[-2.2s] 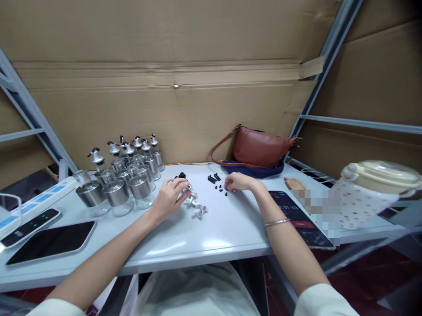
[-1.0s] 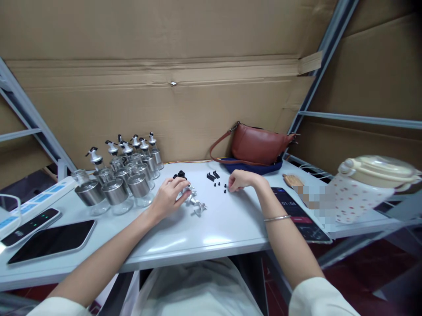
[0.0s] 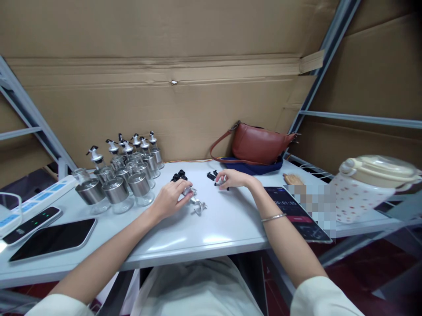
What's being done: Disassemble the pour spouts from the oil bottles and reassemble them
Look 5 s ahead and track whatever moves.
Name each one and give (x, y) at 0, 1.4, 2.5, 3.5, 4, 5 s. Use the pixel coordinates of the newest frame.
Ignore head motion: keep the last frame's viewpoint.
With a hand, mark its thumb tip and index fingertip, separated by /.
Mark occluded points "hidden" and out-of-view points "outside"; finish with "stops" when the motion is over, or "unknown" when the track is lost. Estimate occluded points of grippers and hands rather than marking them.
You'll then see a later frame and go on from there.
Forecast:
silver pour spout body: (189, 190) (185, 183) (194, 178) (172, 170) (177, 206) (179, 205)
black rubber stopper: hidden (180, 184) (198, 178) (211, 164) (188, 176) hidden
left hand: (190, 193)/(192, 188) (180, 173)/(179, 189) (193, 171)/(183, 185) (172, 171)/(170, 171) (176, 206)/(176, 206) unknown
right hand: (220, 189)/(216, 184) (187, 186)/(187, 187) (201, 172)/(208, 183) (212, 166)/(209, 163) (194, 176)/(188, 176) (155, 267)/(148, 259)

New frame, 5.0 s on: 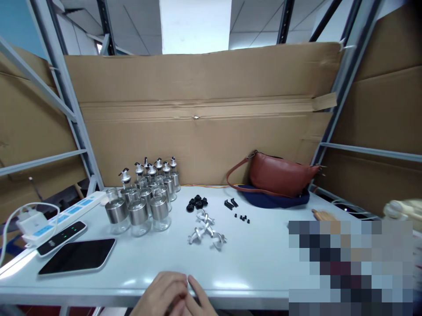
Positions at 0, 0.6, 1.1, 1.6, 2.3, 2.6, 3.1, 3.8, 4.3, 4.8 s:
silver pour spout body: (196, 235) (199, 233) (209, 213) (206, 218) (209, 224) (209, 224) (206, 218) (208, 221) (210, 224) (210, 239)
small black spout cap: (235, 215) (235, 215) (235, 215) (235, 215) (235, 215) (236, 215) (211, 219) (213, 220) (215, 225) (219, 230)
right hand: (167, 311)/(160, 299) outside/(161, 294) outside/(160, 296) unknown

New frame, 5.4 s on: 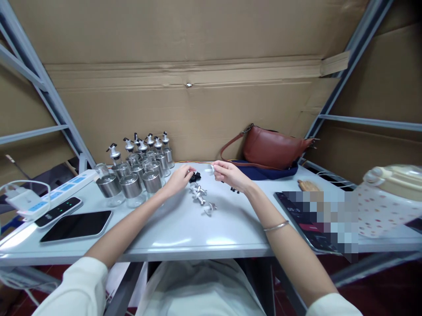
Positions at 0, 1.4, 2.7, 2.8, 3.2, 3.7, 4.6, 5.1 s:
silver pour spout body: (210, 169) (222, 166) (214, 189) (214, 189) (213, 192) (214, 197) (202, 183) (206, 183)
black rubber stopper: (193, 176) (206, 184) (209, 190) (209, 190) (208, 191) (208, 197) (197, 183) (202, 184)
left hand: (193, 172)/(196, 172) (202, 183)/(199, 185) (207, 191)/(203, 190) (206, 191)/(202, 190) (210, 196)/(204, 193) (209, 204)/(211, 200) (201, 179)/(193, 184) (201, 184)/(199, 185)
right hand: (212, 168)/(213, 169) (226, 166)/(227, 166) (216, 194)/(220, 187) (216, 196)/(219, 188) (214, 197)/(217, 192) (213, 199)/(215, 198) (202, 186)/(206, 187) (206, 182)/(209, 186)

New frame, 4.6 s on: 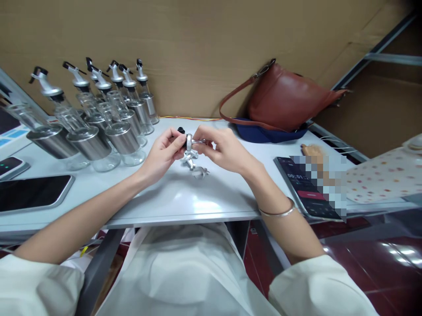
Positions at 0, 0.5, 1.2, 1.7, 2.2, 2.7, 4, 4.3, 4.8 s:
silver pour spout body: (191, 142) (197, 142) (209, 149) (198, 146) (196, 150) (196, 144) (196, 152) (193, 151) (189, 151)
black rubber stopper: (185, 142) (191, 143) (202, 152) (196, 151) (195, 156) (195, 152) (188, 155) (184, 155) (187, 160)
small black spout cap: hidden hidden hidden hidden hidden hidden (204, 145) (198, 144) (191, 142)
left hand: (190, 135)/(179, 143) (191, 143)/(188, 145) (196, 152)/(195, 150) (199, 158)/(192, 145) (196, 164)/(196, 149) (197, 148)/(194, 144) (202, 159)/(197, 151) (199, 157)/(190, 150) (197, 148)/(193, 148)
right hand: (192, 146)/(197, 148) (198, 141)/(201, 146) (206, 152)/(207, 149) (199, 158)/(200, 146) (197, 166)/(206, 152) (200, 155)/(207, 149) (220, 142)/(224, 142) (227, 143)/(230, 146) (226, 139)/(226, 138)

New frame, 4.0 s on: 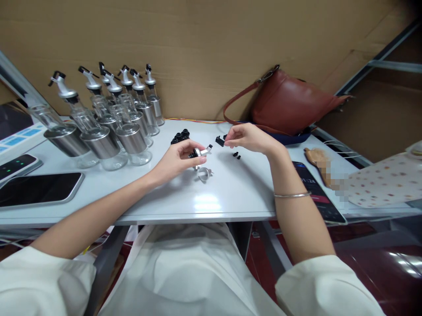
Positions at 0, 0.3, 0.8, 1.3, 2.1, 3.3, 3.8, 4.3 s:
silver pour spout body: (202, 153) (199, 152) (196, 152) (197, 155) (197, 154) (193, 152) (199, 149) (199, 149)
black rubber stopper: (194, 155) (191, 156) (193, 160) (195, 165) (196, 165) (193, 162) (200, 160) hidden
small black spout cap: (210, 147) (205, 145) (198, 143) (196, 145) (194, 143) (190, 141) (193, 138) (195, 139)
black spout lever: (226, 138) (226, 138) (225, 139) (202, 143) (199, 143) (195, 143) (199, 140) (199, 141)
left hand: (208, 160)/(203, 152) (205, 158)/(196, 151) (204, 149)/(199, 149) (202, 150)/(192, 136) (203, 148)/(193, 140) (197, 145)/(189, 143) (200, 144)/(194, 139) (196, 145)/(192, 143)
right hand: (225, 144)/(228, 144) (231, 146)/(234, 148) (230, 141)/(230, 141) (205, 147)/(213, 146) (199, 150)/(200, 144) (195, 161)/(194, 148) (200, 153)/(202, 142) (192, 162)/(191, 150)

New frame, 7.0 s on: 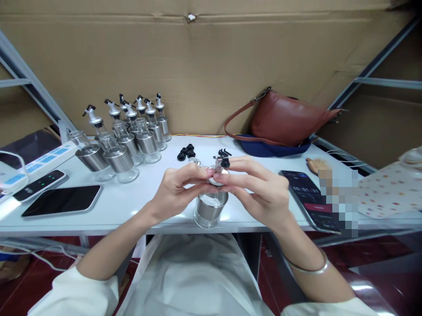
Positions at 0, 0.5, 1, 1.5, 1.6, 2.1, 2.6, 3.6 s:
silver pour spout body: (218, 174) (151, 146) (133, 129) stops
black rubber stopper: hidden (152, 155) (135, 137) stops
small black spout cap: (225, 163) (148, 135) (127, 119) stops
black spout lever: (223, 159) (145, 136) (130, 118) stops
glass oil bottle with steel sleeve: (210, 205) (157, 175) (143, 157) stops
silver pour spout body: (207, 185) (207, 185) (207, 185) (208, 185) (209, 185) (213, 186) (215, 185) (238, 196)
left hand: (211, 190)/(212, 182) (154, 160)/(144, 151) (138, 144)/(133, 137) (147, 140)/(133, 130) (152, 142)/(136, 128) (215, 201)/(212, 180) (215, 196)/(220, 187) (235, 216)/(235, 189)
right hand: (224, 185)/(211, 182) (212, 178)/(200, 173) (211, 189)/(211, 181) (214, 189)/(210, 183) (214, 188)/(210, 183) (221, 192)/(219, 191) (219, 190)/(221, 190) (241, 180)/(237, 179)

